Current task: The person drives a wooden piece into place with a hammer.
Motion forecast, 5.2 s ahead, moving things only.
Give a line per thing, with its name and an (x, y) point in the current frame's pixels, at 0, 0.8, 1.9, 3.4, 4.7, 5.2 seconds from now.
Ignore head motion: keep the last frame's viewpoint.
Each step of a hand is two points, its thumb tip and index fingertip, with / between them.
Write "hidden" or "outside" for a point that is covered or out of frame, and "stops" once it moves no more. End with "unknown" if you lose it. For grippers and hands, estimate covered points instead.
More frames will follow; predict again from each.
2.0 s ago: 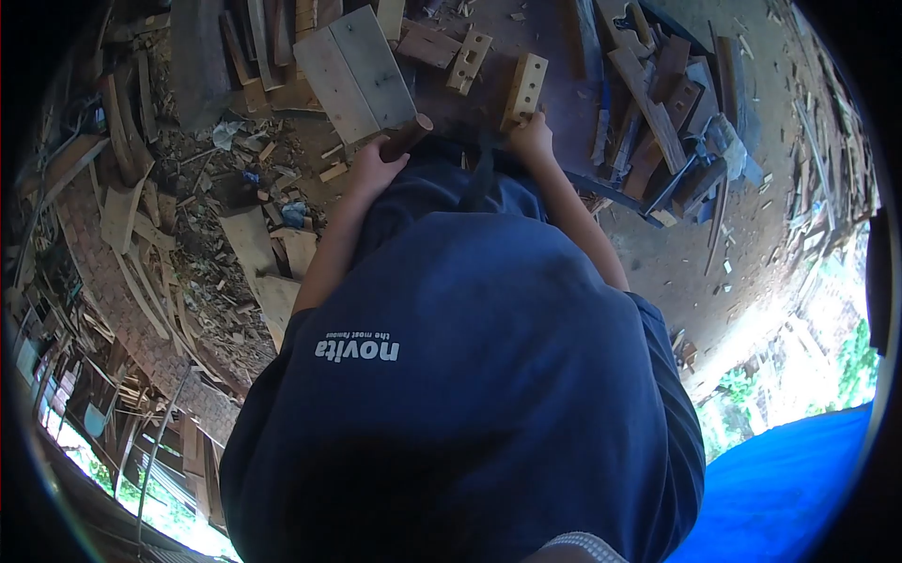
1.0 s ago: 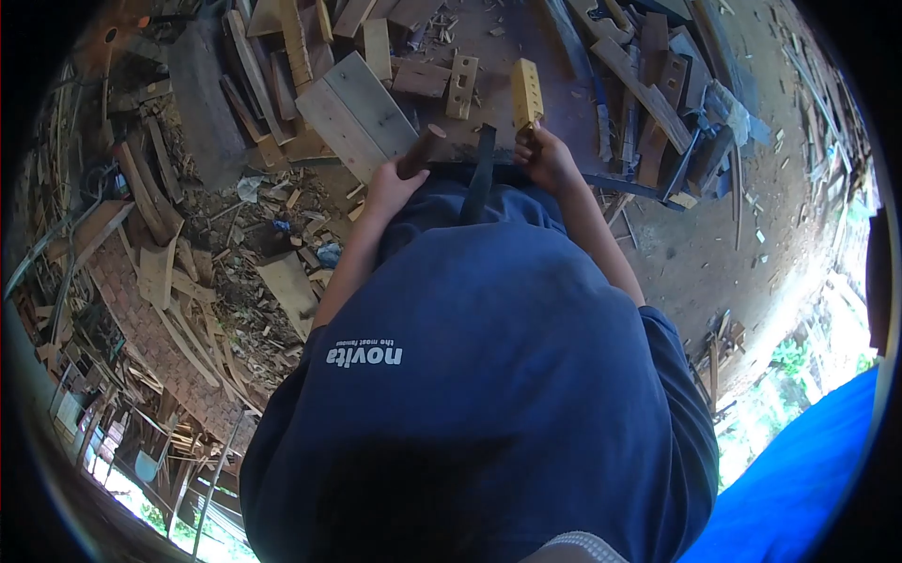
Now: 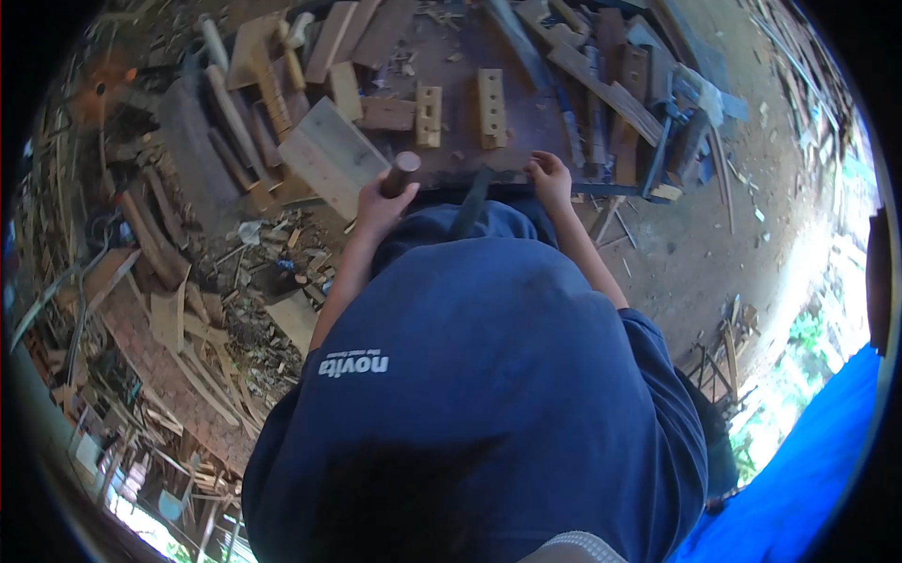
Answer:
chisel with round wooden handle: (399, 176) (423, 197) (470, 133) (561, 144) (466, 114) (477, 124)
long brown wooden mallet block: (688, 144) (695, 143) (614, 180) (699, 197) (640, 189) (642, 202)
left hand: (415, 186)/(405, 177) (445, 200)/(430, 202) (502, 131)/(496, 129) (567, 150)/(554, 140) (484, 119)/(462, 110) (491, 145)/(463, 120)
right hand: (533, 161)/(536, 152) (680, 159)/(702, 166) (613, 214)/(605, 204) (620, 259)/(633, 263) (618, 229)/(627, 217) (623, 234)/(628, 226)

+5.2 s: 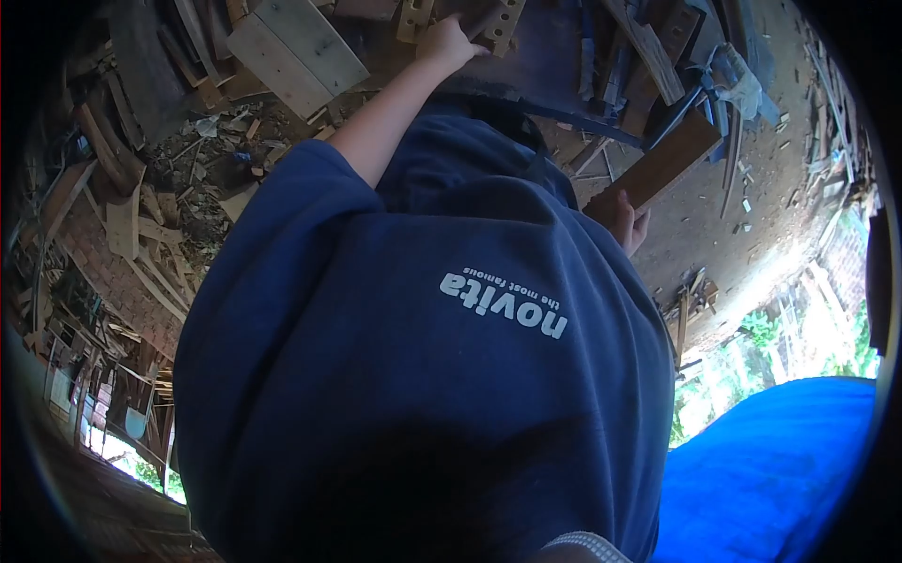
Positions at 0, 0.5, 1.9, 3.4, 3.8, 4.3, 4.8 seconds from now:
chisel with round wooden handle: (476, 25) (476, 22) (475, 10) (498, 11) (530, 17) (528, 6) (577, 70)
long brown wooden mallet block: (655, 167) (650, 171) (641, 163) (629, 154) (654, 140) (700, 96) (726, 153)
left hand: (488, 52)/(460, 18) (481, 49)/(464, 20) (489, 33)/(470, 23) (534, 18)/(523, 1) (551, 32)/outside (542, 29)/outside (572, 84)/(580, 58)
right hand: (624, 195)/(629, 186) (621, 192)/(626, 185) (612, 186)/(617, 178) (598, 186)/(607, 178) (616, 189)/(637, 165) (651, 123)/(670, 78) (676, 184)/(667, 145)

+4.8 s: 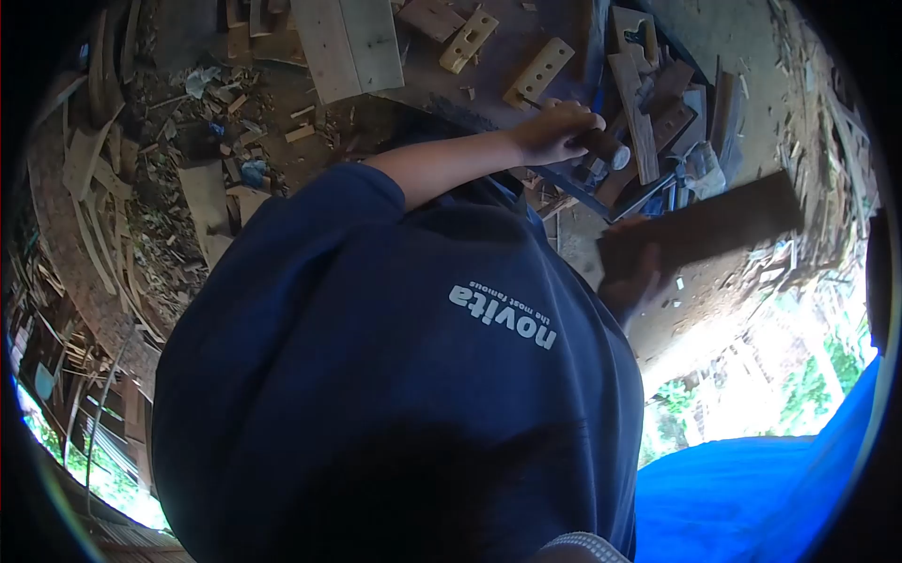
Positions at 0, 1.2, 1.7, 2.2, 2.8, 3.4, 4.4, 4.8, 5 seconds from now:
chisel with round wooden handle: (595, 141) (606, 123) (610, 121) (609, 124) (599, 142) (581, 164) (557, 179) (592, 188) (600, 197)
long brown wooden mallet block: (700, 228) (651, 172) (726, 219) (722, 217) (683, 209) (640, 212) (627, 231) stops
left hand: (586, 151)/(601, 132) (605, 135)/(612, 119) (611, 132)/(611, 116) (609, 133)/(610, 120) (590, 152)/(598, 141) (569, 170)/(574, 156) (545, 181)/(552, 171) (582, 193)/(588, 186) (590, 201)/(595, 194)
right hand: (660, 244)/(654, 215) (652, 225)/(639, 213) (691, 243)/(682, 225) (679, 239)/(665, 222) (662, 248)/(640, 235) (623, 250)/(619, 239) (605, 265)/(603, 252) stops

